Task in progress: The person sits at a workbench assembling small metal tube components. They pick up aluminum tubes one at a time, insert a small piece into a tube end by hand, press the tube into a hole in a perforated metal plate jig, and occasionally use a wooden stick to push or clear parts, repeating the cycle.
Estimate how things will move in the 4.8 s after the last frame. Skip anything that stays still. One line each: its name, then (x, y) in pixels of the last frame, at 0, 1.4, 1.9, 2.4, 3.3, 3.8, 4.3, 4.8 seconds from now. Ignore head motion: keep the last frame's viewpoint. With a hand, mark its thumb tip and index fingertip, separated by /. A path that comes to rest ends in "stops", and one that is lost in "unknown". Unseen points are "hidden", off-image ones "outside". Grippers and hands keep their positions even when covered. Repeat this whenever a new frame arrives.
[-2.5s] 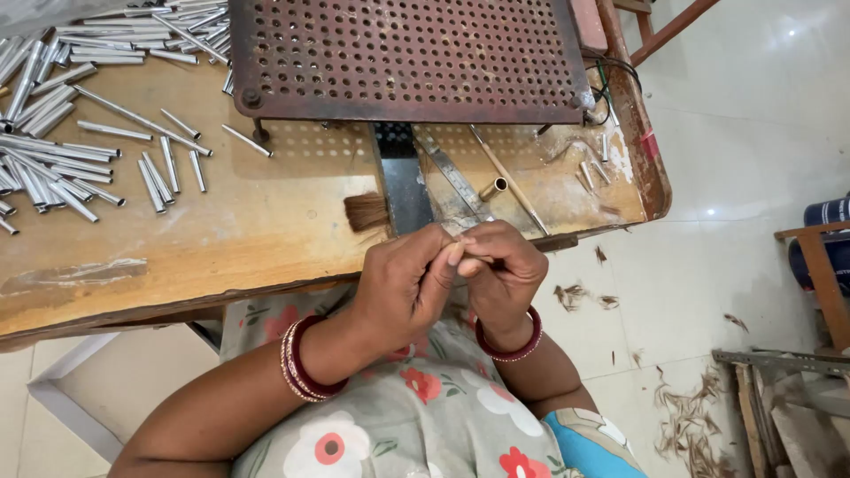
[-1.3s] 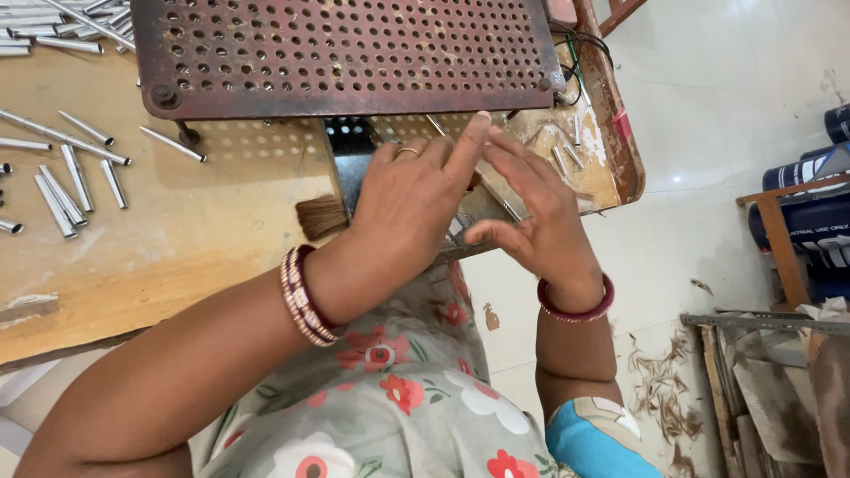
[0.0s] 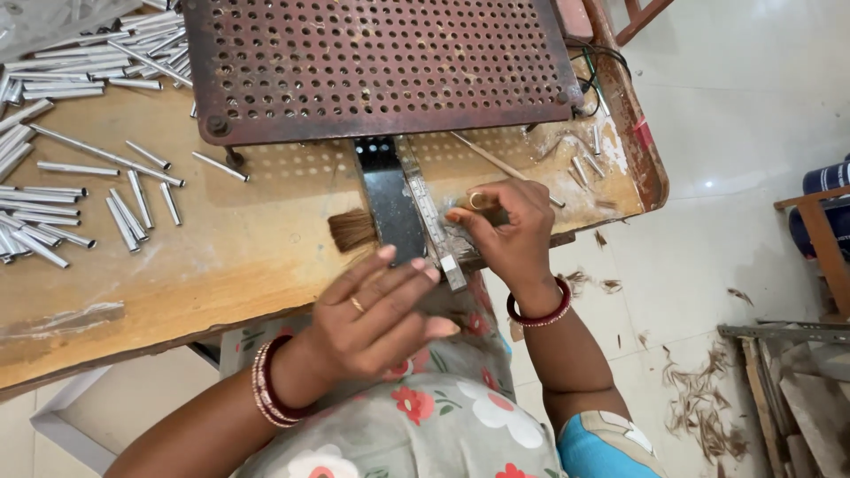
brass cylindrical cup: (475, 202) (469, 199) (458, 203) (455, 192) stops
small tuft of brown bristles: hidden hidden (473, 190) (475, 217) (393, 253) (421, 263) (413, 270) hidden
left hand: (449, 319)/(411, 314) (265, 233)/(273, 235) (268, 238)/(259, 232) (396, 237)/(390, 204) (370, 255)/(371, 267) (395, 283)/(386, 292) (397, 275)/(392, 296) (39, 177)/(29, 165)
right hand: (448, 210)/(472, 198) (445, 206)/(466, 195) (458, 204)/(471, 180) (503, 213)/(493, 210) (571, 202)/(585, 199) (424, 263)/(429, 230) (419, 270)/(428, 261) (528, 194)/(532, 195)

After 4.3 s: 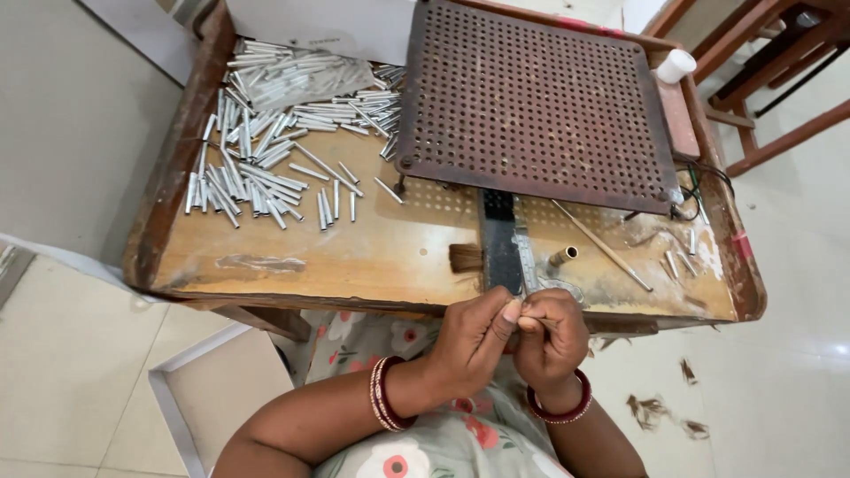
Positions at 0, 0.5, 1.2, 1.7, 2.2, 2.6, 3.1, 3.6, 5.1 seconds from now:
small tuft of brown bristles: (523, 308) hidden hidden hidden hidden (561, 292) (543, 297) hidden (465, 254)
short silver metal tube: hidden hidden hidden (353, 200) (353, 167) (520, 288) (531, 293) (525, 292) (477, 261)
left hand: (515, 306)/(502, 325) (312, 187)/(310, 180) (350, 191)/(357, 192) (345, 201)/(350, 194) (356, 179)/(350, 167) (502, 293)/(513, 274) (514, 294)/(519, 279) (507, 294)/(516, 276) (478, 266)/(477, 261)
right hand: (527, 311)/(534, 307) (627, 276)/(629, 280) (619, 272)/(623, 282) (624, 271)/(626, 277) (624, 269)/(628, 272) (581, 290)/(581, 283) (557, 298)/(550, 288) (538, 295)/(542, 287) (609, 252)/(617, 248)

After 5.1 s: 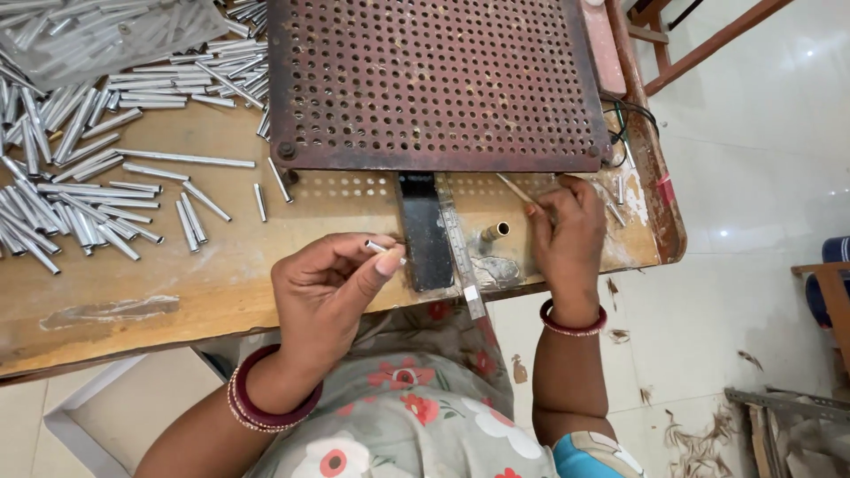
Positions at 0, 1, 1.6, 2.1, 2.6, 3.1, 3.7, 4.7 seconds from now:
small tuft of brown bristles: (368, 244) (368, 241) (430, 288) (430, 285) (431, 283) (485, 279) (477, 286) outside
short silver metal tube: (384, 251) (388, 252) (448, 299) (435, 309) (438, 302) (490, 301) (484, 305) (451, 7)
thin wooden stick: (529, 200) (494, 269) (556, 217) stops
steel ruler: (460, 250) (460, 250) (460, 250) (460, 250) (460, 250) (448, 245) (451, 234) (457, 217)
left hand: (385, 258)/(385, 249) (390, 258)/(391, 254) (426, 299)/(431, 277) (410, 287)/(415, 289) (442, 315)/(436, 307) (461, 357)/(451, 324) (431, 335)/(438, 319) (153, 257)/(129, 247)
right hand: (536, 204)/(544, 200) (492, 276)/(500, 268) (451, 308)/(457, 289) (441, 322)/(457, 306) (440, 322)/(453, 309) (495, 318)/(509, 301) (499, 320)/(494, 307) (663, 124)/(681, 123)

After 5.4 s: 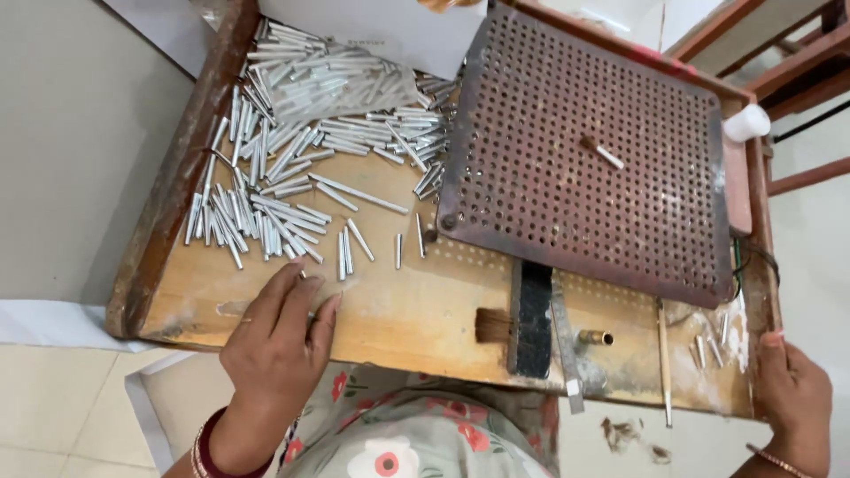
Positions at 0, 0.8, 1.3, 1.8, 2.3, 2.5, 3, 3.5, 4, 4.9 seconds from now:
small tuft of brown bristles: hidden hidden hidden hidden hidden hidden (476, 342) (525, 344) (530, 379) (581, 401)
left hand: (330, 297)/(313, 280) (338, 280)/(323, 264) (361, 341)/(351, 319) (483, 378)/(494, 337) (490, 401)/(488, 322) (449, 393)/(462, 317) (464, 376)/(473, 336) (467, 368)/(469, 354) (537, 410)/(518, 409) (567, 408)/(550, 417)

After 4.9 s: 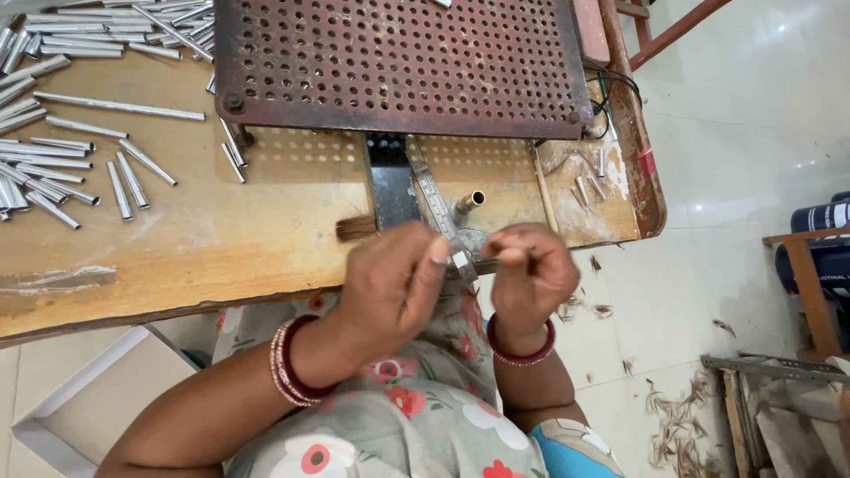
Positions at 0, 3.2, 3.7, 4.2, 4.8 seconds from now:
small tuft of brown bristles: (489, 248) (482, 189) stops
wooden workbench: (299, 130) hidden (331, 108) (322, 94) (304, 170)

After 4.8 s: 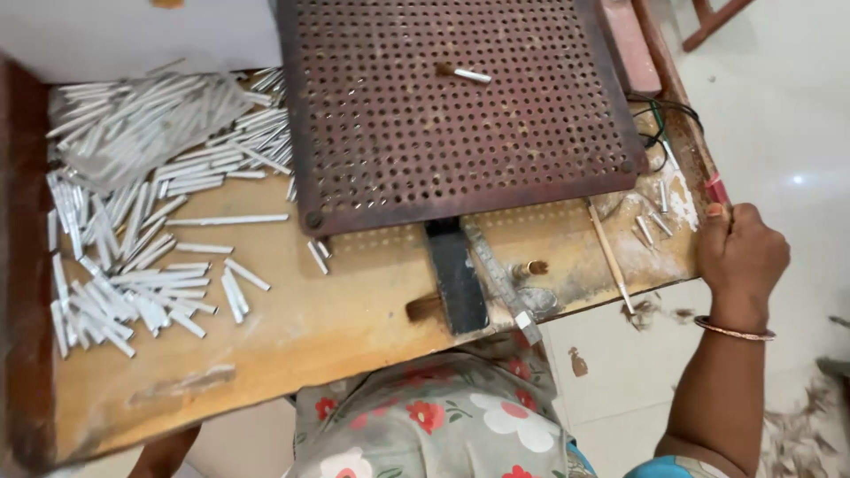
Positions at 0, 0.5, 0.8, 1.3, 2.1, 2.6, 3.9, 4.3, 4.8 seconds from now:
brass cylindrical cup: (529, 271) (529, 271) (529, 271) (525, 269) (532, 281) (532, 278) (513, 279) (500, 302) (500, 302)
small tuft of brown bristles: (539, 267) (539, 267) (539, 267) hidden hidden hidden (528, 260) (523, 320) (519, 361)
left hand: (210, 403)/(209, 395) (195, 429)/(172, 420) (198, 423)/(144, 431) (400, 391)/(378, 409) (392, 328)/(362, 312) (386, 322)/(358, 308) (396, 320)/(373, 301) (466, 341)/(463, 308) (492, 362)/(492, 364)
right hand: (718, 210)/(725, 228) (728, 220)/(735, 229) (624, 265)/(641, 229) (513, 277)/(526, 261) (503, 283)/(523, 269) (505, 282)/(522, 264) (519, 261)/(528, 256) (556, 329)/(545, 316) (510, 388)/(515, 337)

